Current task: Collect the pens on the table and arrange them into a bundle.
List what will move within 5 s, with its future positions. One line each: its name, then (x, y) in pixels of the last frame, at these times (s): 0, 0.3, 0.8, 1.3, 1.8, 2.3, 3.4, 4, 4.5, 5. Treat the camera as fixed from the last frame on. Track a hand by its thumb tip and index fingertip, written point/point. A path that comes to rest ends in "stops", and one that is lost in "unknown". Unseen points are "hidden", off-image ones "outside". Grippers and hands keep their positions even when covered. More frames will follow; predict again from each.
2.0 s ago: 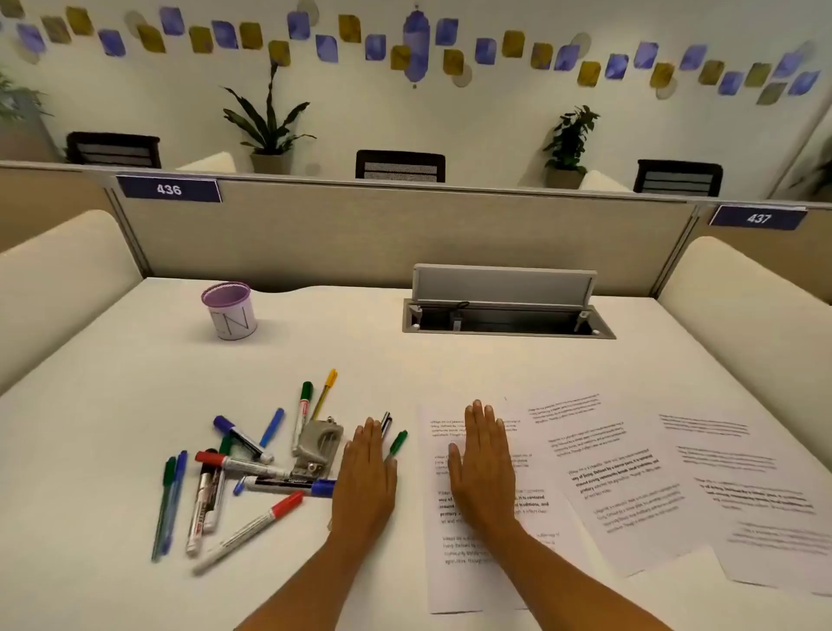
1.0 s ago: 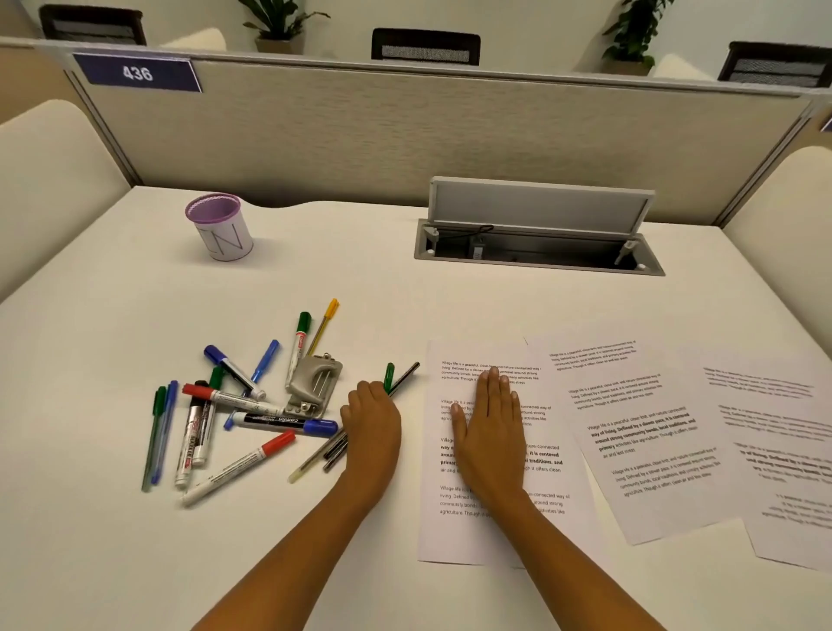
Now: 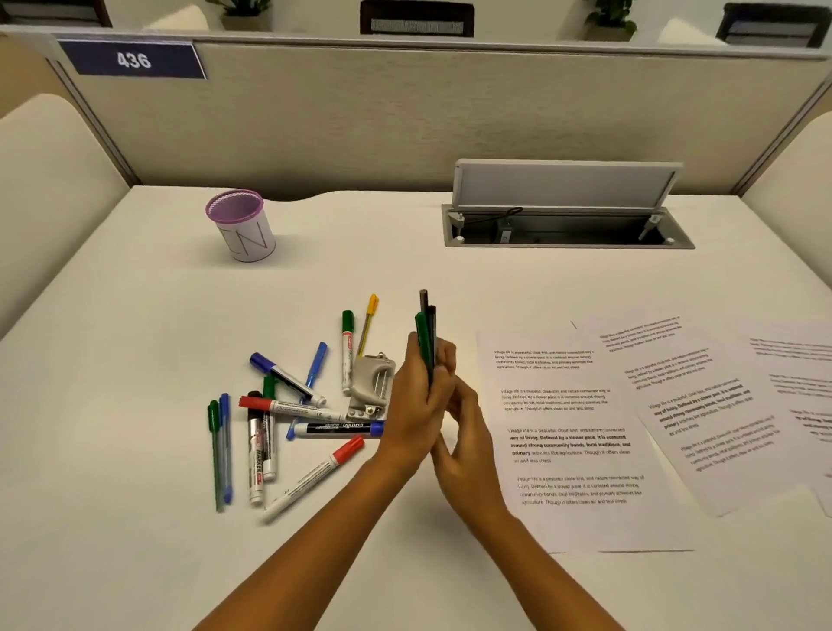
bunch of pens and markers: (426, 345) (419, 385) (431, 403) (439, 401) (414, 432) (345, 439) (379, 438) (365, 436) (297, 441) (284, 433)
left hand: (443, 363)/(448, 358) (440, 386)/(443, 377) (407, 402)/(403, 360) (367, 518)/(364, 434) (360, 467)/(359, 446) (338, 394)/(374, 395) (271, 429)/(197, 422) (234, 434)/(211, 426) (234, 428)/(226, 435) (234, 412)/(238, 425)
right hand: (421, 418)/(438, 374) (411, 406)/(420, 384) (419, 406)/(418, 402) (431, 407)/(431, 400) (412, 424)/(420, 426) (321, 453)/(349, 415) (361, 434)/(378, 450) (355, 435)/(374, 447) (294, 461)/(310, 434) (298, 459)/(312, 428)

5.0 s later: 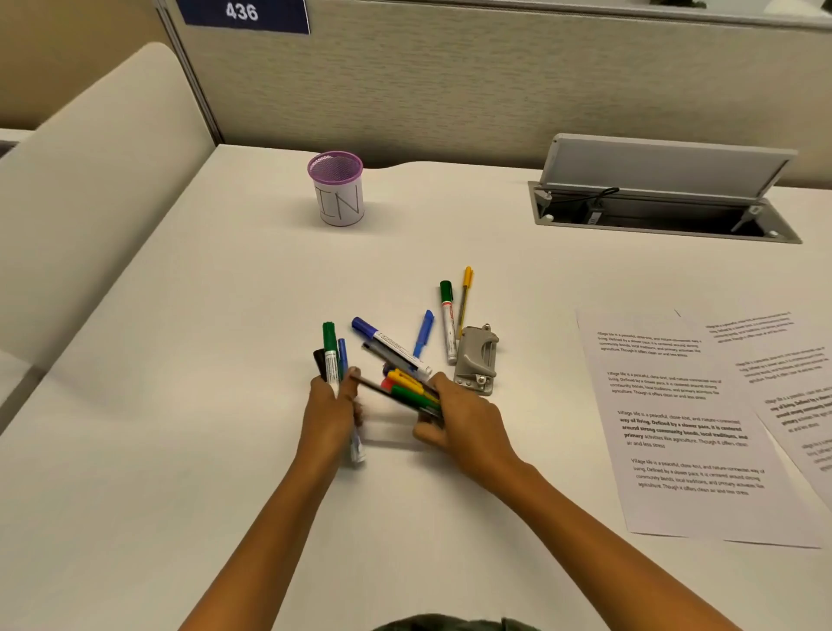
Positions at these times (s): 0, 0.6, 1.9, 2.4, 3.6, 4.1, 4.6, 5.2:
bunch of pens and markers: (410, 393) (409, 373) (432, 385) (558, 351) (578, 371) (577, 368) (572, 354) (450, 338)
left hand: (351, 369)/(351, 383) (392, 353)/(421, 356) (473, 400)/(433, 347) (424, 347)/(386, 324) (472, 300)/(434, 284) (443, 300)/(427, 287) (466, 288)/(442, 288) (421, 309)/(452, 319)
right hand: (414, 420)/(425, 393) (384, 390)/(414, 372) (405, 394)/(414, 377) (516, 360)/(528, 360) (539, 371)/(555, 371) (543, 369)/(558, 367) (530, 357)/(548, 350) (425, 341)/(451, 326)

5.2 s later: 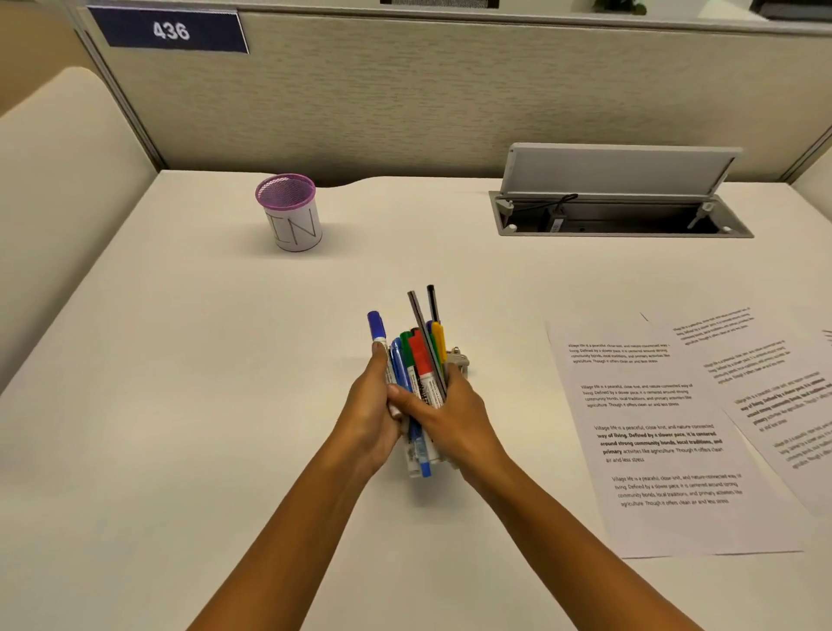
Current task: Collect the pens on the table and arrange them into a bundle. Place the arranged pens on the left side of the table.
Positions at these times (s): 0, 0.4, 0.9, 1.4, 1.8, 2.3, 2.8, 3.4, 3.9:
bunch of pens and markers: (416, 371) (393, 361) (371, 378) (365, 385) (357, 391) (357, 387) (360, 392) (323, 393) (178, 410)
left hand: (383, 343)/(417, 349) (415, 369)/(401, 341) (418, 416)/(358, 349) (418, 410)/(363, 337) (416, 396)/(341, 350) (410, 403)/(346, 349) (406, 428)/(359, 364) (364, 409)/(340, 375) (210, 420)/(164, 418)
right hand: (389, 379)/(416, 358) (370, 396)/(380, 366) (341, 396)/(361, 357) (346, 403)/(355, 368) (342, 410)/(347, 388) (338, 416)/(346, 387) (338, 421)/(342, 401) (327, 441)/(323, 418) (342, 415)/(326, 416)

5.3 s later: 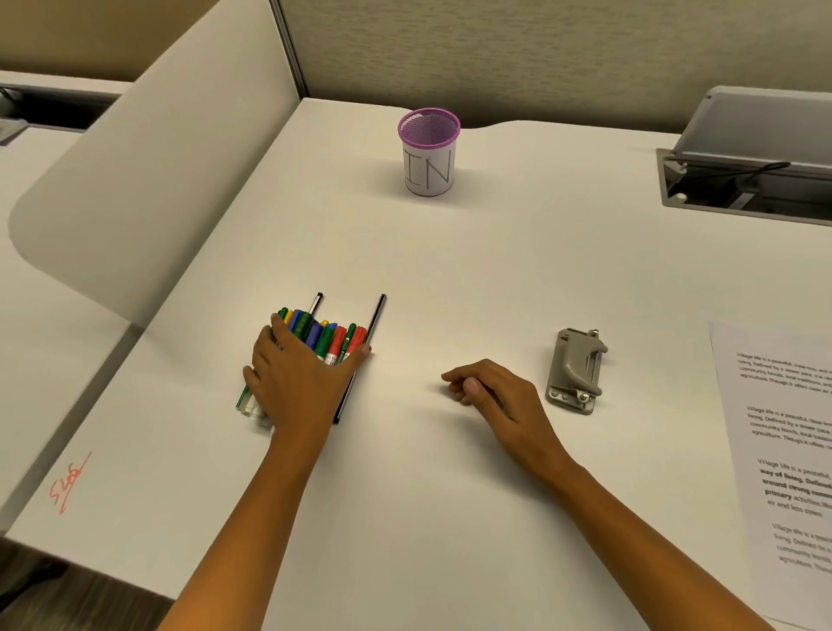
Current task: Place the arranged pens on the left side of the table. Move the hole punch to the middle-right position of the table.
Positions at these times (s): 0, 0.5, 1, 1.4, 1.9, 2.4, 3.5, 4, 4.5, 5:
gray metal hole punch: (576, 370) (576, 370) (576, 370) (576, 370) (576, 359) (602, 389) (745, 305) (747, 205) (723, 217) (733, 221)
left hand: (367, 346)/(274, 319) (370, 351)/(275, 319) (372, 355)/(278, 319) (394, 344)/(309, 302) (493, 373)/(460, 325) (490, 375)/(464, 328) (627, 331)/(593, 281) (625, 330)/(591, 284) (622, 330)/(592, 284) (631, 328)/(596, 282)
right hand: (468, 379)/(449, 380) (457, 387)/(451, 349) (455, 387)/(451, 351) (465, 383)/(457, 350) (565, 371)/(593, 330) (638, 405)/(609, 358) (692, 303)/(807, 273) (706, 202)/(793, 182) (691, 211)/(762, 196) (789, 214)/outside

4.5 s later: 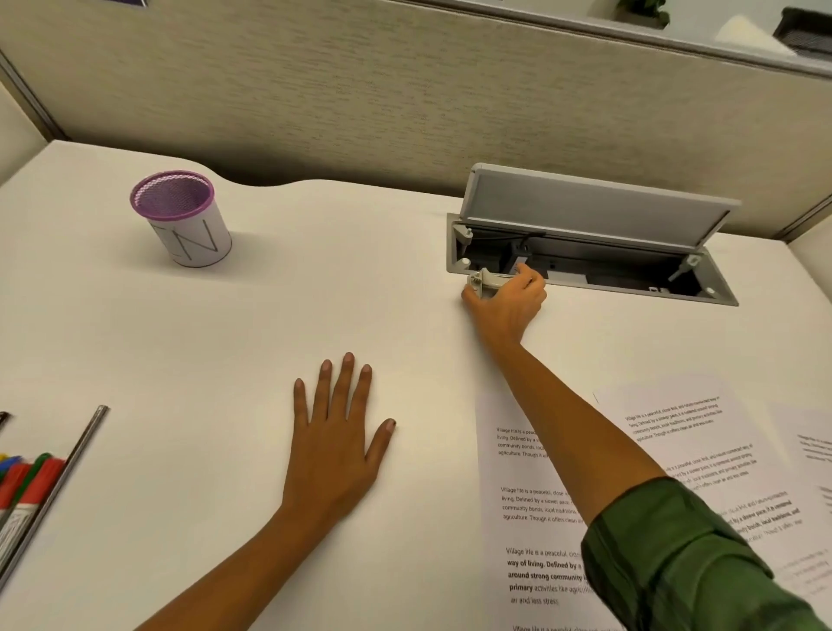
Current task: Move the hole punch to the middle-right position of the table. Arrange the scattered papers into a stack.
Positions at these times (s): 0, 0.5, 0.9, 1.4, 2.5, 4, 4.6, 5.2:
printed paper sheet: (715, 468) (715, 468) (715, 468) (702, 494) (572, 479) (531, 508) hidden hidden
printed paper sheet: (809, 455) (809, 455) (809, 455) (809, 455) (809, 455) (601, 439) (480, 467) (454, 469)
left hand: (385, 420)/(362, 366) (386, 422)/(360, 367) (460, 536)/(427, 451) (529, 609)/(497, 518) (530, 600)/(490, 521) (525, 595)/(491, 515) (531, 597)/(493, 514) (499, 578)/(462, 519)
right hand: (468, 279)/(523, 264) (519, 294)/(571, 271) (637, 445)/(669, 417) (794, 591)/(821, 560) (673, 582)/(713, 538) (794, 560)/(815, 526) (663, 578)/(683, 523) (576, 587)/(599, 548)

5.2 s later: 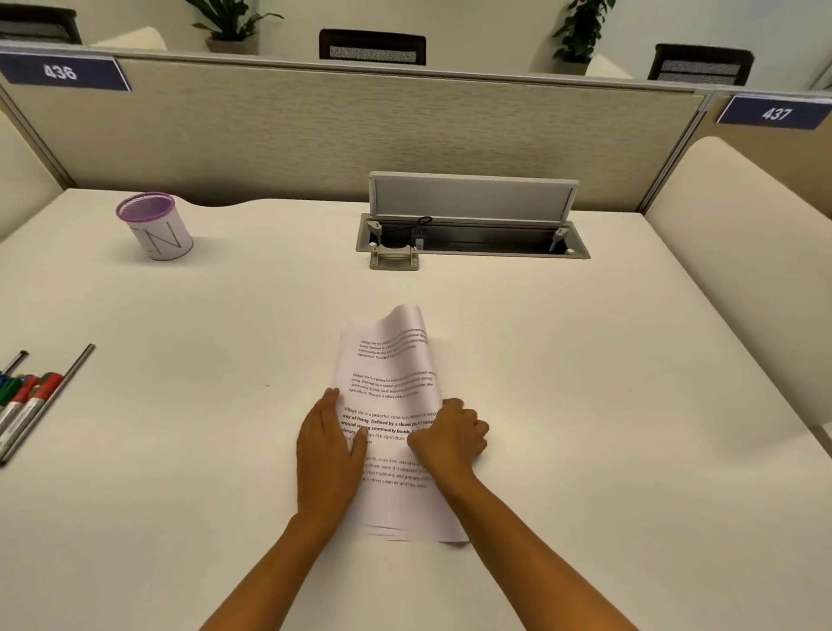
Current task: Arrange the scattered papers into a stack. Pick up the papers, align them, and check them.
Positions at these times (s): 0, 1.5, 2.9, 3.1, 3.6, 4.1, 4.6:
printed paper sheet: (390, 423) (279, 348) (266, 330) (253, 330) (253, 379) (283, 370) (286, 378)
left hand: (360, 428)/(334, 390) (219, 344)/(208, 333) (199, 335)/(93, 307) (180, 312)/(69, 262) (150, 360)/(152, 351) (173, 360)/(167, 350) (186, 379)/(175, 362)
right hand: (423, 437)/(446, 415) (374, 366)/(387, 347) (389, 340)/(383, 337) (352, 320)/(360, 312) (395, 329)/(426, 304) (418, 359)/(424, 340) (419, 381)/(425, 355)

